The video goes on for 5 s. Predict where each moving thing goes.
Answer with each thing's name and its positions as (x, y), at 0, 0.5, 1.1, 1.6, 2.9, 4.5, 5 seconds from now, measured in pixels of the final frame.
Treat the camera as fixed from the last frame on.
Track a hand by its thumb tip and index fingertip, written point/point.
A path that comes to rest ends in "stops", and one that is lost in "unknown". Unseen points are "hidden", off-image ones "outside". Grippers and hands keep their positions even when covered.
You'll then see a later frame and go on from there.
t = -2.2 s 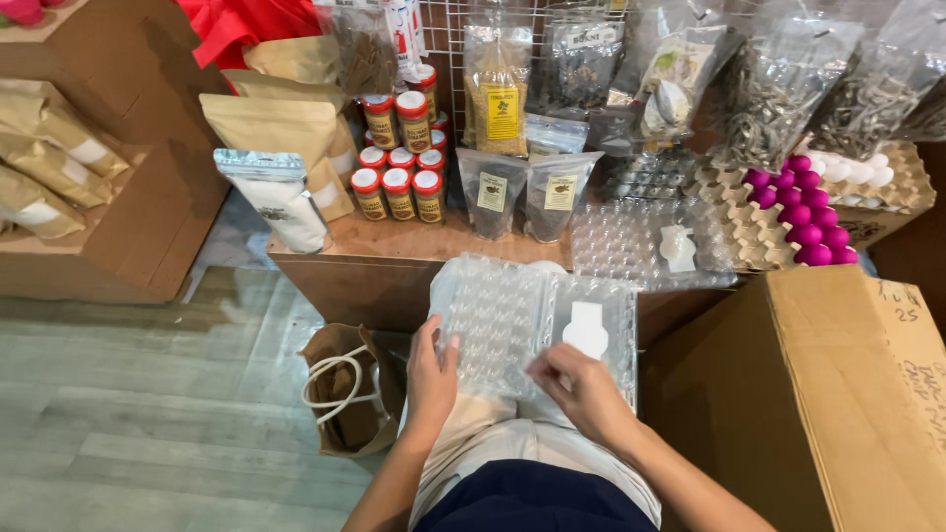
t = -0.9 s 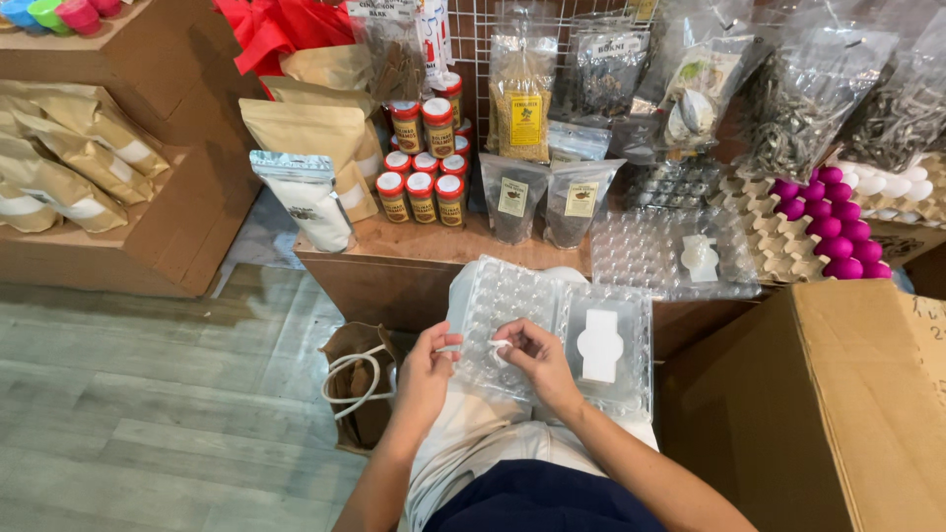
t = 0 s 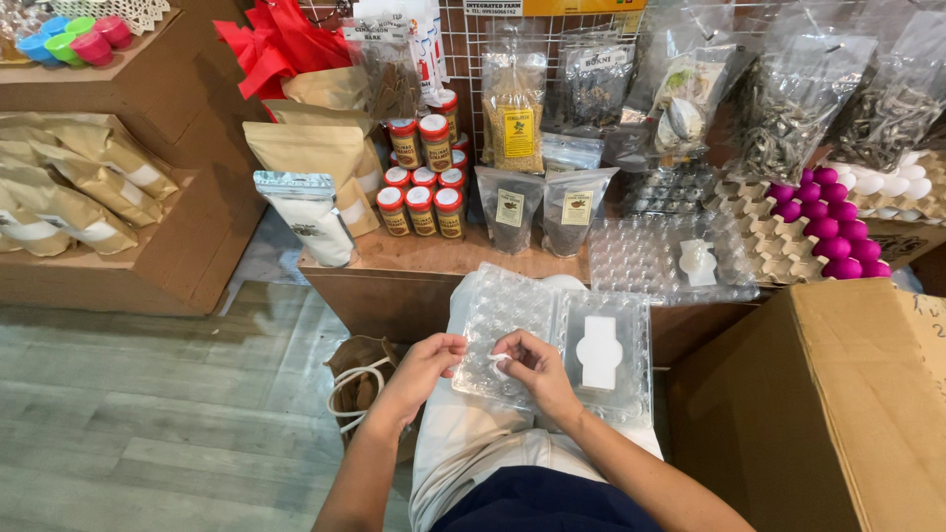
clear plastic egg carton with label: (554, 341) (554, 341) (557, 340) (560, 338) (555, 342) outside (923, 359)
crumpled white tissue: (500, 361) (504, 356) (665, 321) (668, 318) (666, 326) hidden (941, 405)
left hand: (461, 366)/(469, 350) (463, 355)/(461, 340) (469, 365)/(460, 348) (471, 365)/(480, 328) (485, 329)/(485, 332) (547, 410)/(554, 366) (549, 396)/(554, 365)
right hand: (495, 372)/(492, 360) (497, 367)/(493, 353) (655, 323)/(650, 319) (640, 330)/(662, 310) (642, 332)/(657, 320) outside (875, 399)/(909, 398)

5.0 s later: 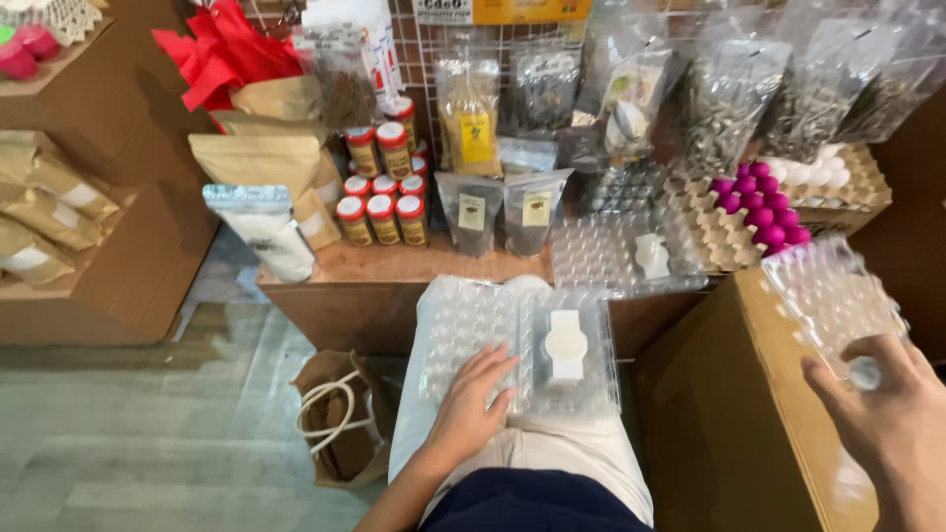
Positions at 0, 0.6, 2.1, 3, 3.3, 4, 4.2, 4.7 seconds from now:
clear plastic egg carton with label: (846, 332) (506, 308) (476, 267) (469, 256) (460, 262) (439, 269) (435, 264) (418, 268)
crumpled white tissue: (863, 372) (526, 315) (422, 290) (429, 321) (438, 341) (427, 361) (429, 358) (435, 352)
left hand: (516, 395)/(520, 363) (456, 348)/(425, 294) (388, 335)/(406, 294) (414, 333)/(420, 297) (411, 337)/(416, 304) (380, 347)/(401, 299) (393, 353)/(401, 307) (367, 361)/(371, 317)
right hand: (809, 372)/(837, 369) (572, 335)/(529, 317) (435, 321)/(420, 299) (450, 333)/(441, 316) (450, 345)/(441, 327) (464, 363)/(449, 349) (432, 372)/(433, 350) (435, 386)/(430, 366)

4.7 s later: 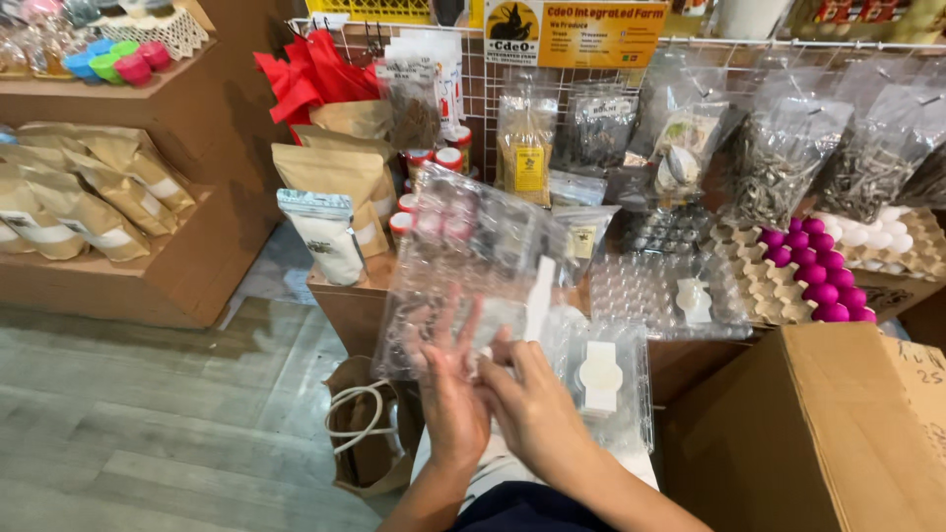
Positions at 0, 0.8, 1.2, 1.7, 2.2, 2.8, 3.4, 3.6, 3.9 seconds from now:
clear plastic egg carton with label: (480, 278) (512, 291) (526, 296) (528, 295) (536, 293) (547, 300) (553, 296) (547, 304) (547, 323)
crumpled white tissue: (485, 359) (524, 321) (547, 317) (538, 320) (540, 332) (523, 328) (513, 312) (528, 320) (552, 290)
left hand: (427, 357)/(431, 319) (463, 373)/(466, 320) (488, 393)/(481, 339) (488, 387)/(487, 340) (502, 390)/(500, 340) (503, 379)/(492, 319) (509, 374)/(496, 313) (511, 378)/(503, 316) (519, 386)/(508, 324)
right hand: (482, 392)/(480, 372) (515, 363)/(521, 356) (535, 345)/(549, 329) (548, 353)/(542, 335) (544, 345)/(550, 343) (539, 355)/(544, 324) (528, 337)/(533, 319) (532, 343)/(541, 341) (572, 313)/(570, 300)

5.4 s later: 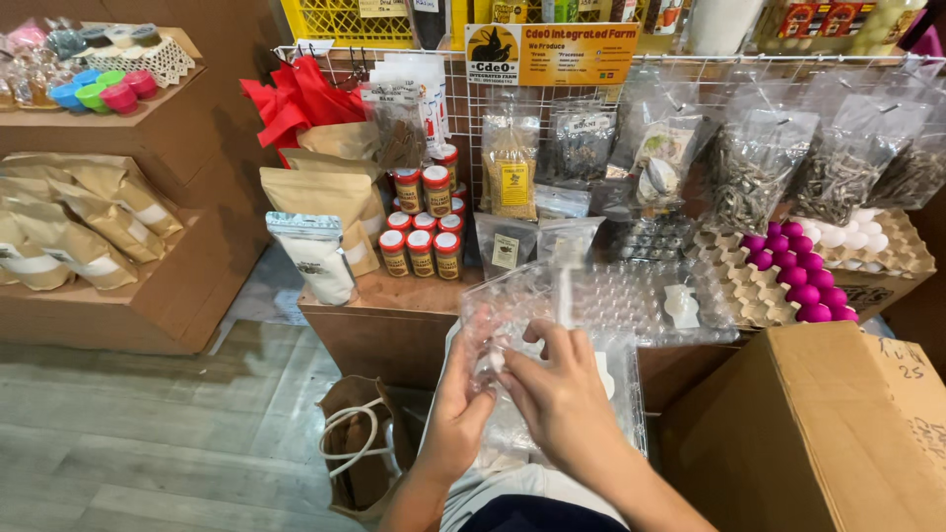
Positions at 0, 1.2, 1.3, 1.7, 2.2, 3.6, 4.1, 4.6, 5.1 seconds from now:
clear plastic egg carton with label: (525, 332) (515, 346) (520, 344) (528, 354) (524, 352) (547, 351) (527, 366) stops
crumpled white tissue: (495, 361) (557, 316) (566, 293) (562, 316) (542, 333) (550, 312) (508, 356) (528, 324) (545, 307)
left hand: (497, 395)/(485, 319) (500, 396)/(487, 318) (504, 399)/(493, 322) (508, 406)/(508, 333) (510, 398)/(498, 323) (526, 408)/(495, 330) (503, 391)/(491, 318) (507, 378)/(501, 326) (509, 381)/(501, 322)
right hand: (504, 381)/(507, 368) (563, 344)/(557, 348) (564, 331)/(565, 336) (548, 354)/(569, 361) (528, 367)/(531, 355) (554, 334)/(560, 324) (512, 373)/(510, 367) (532, 361)/(528, 341) (535, 351)/(538, 338)

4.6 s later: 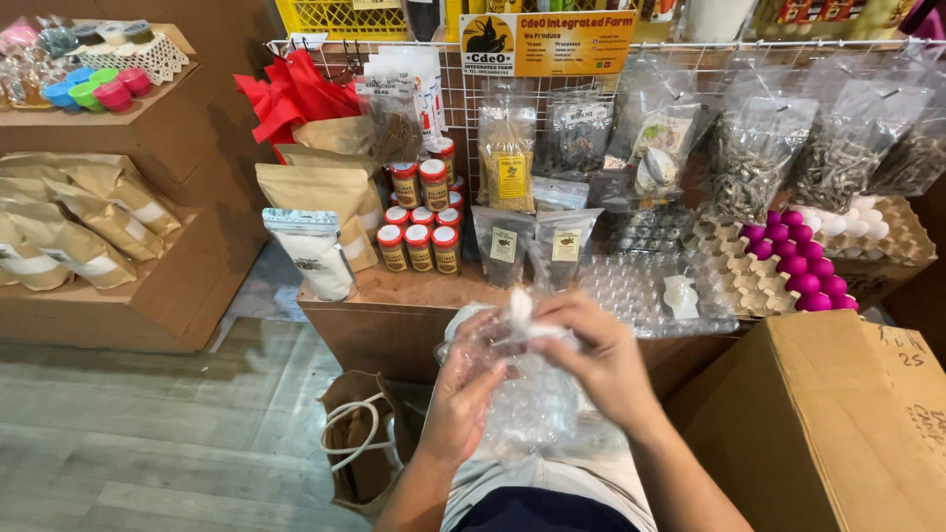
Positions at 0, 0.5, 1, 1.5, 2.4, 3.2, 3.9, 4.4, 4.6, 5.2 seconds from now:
clear plastic egg carton with label: (529, 362) (530, 359) (533, 358) (545, 314) (544, 324) (538, 337) (541, 362) (556, 350) stops
crumpled white tissue: (528, 318) (545, 300) (518, 293) (470, 331) (499, 312) (481, 293) (464, 276) (464, 301) (501, 294) (576, 271)
left hand: (507, 372)/(501, 320) (510, 375)/(501, 316) (494, 379)/(482, 325) (453, 332)/(490, 302) (528, 374)/(528, 335) (519, 380)/(495, 321) (530, 399)/(506, 310) (491, 352)/(489, 310) (497, 348)/(499, 307) (498, 349)/(495, 302)
right hand: (532, 355)/(528, 335) (536, 345)/(538, 332) (543, 331)/(537, 319) (486, 370)/(482, 355) (538, 323)/(525, 322) (561, 308)/(554, 314) (490, 278)/(485, 264) (487, 301)/(488, 297) (513, 294)/(522, 288) (584, 279)/(586, 293)

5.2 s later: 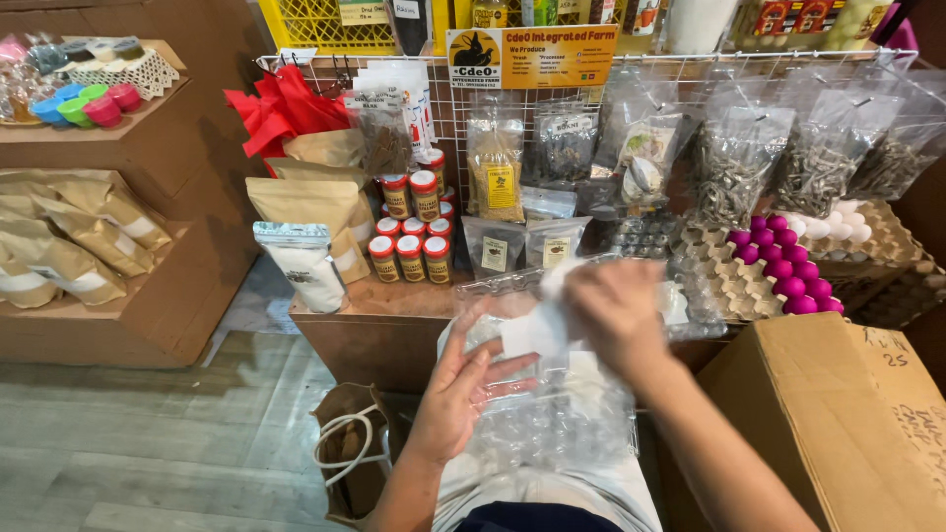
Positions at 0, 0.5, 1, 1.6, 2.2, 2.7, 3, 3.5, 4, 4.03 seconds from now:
clear plastic egg carton with label: (544, 362) (529, 357) (538, 355) (517, 328) (523, 315) (485, 329) (512, 336) (485, 315) (501, 317) (500, 317)
crumpled white tissue: (560, 281) (582, 281) (604, 285) (493, 377) (621, 279) (503, 417) (482, 392) (446, 394) (446, 339) (449, 325)
left hand: (486, 360)/(483, 313) (464, 356)/(460, 308) (471, 354)/(460, 308) (454, 344)/(430, 306) (453, 342)/(418, 299) (463, 357)/(458, 305) (471, 358)/(483, 312) (415, 340)/(444, 303) (423, 353)/(469, 308) (433, 354)/(471, 311)
right hand: (569, 288)/(571, 302) (592, 306)/(584, 309) (602, 327)/(593, 305) (532, 382)/(522, 379) (613, 303)/(619, 250) (534, 410)/(516, 390) (516, 400)/(501, 401) (467, 416)/(460, 411) (475, 354)/(471, 351) (473, 337)/(470, 336)

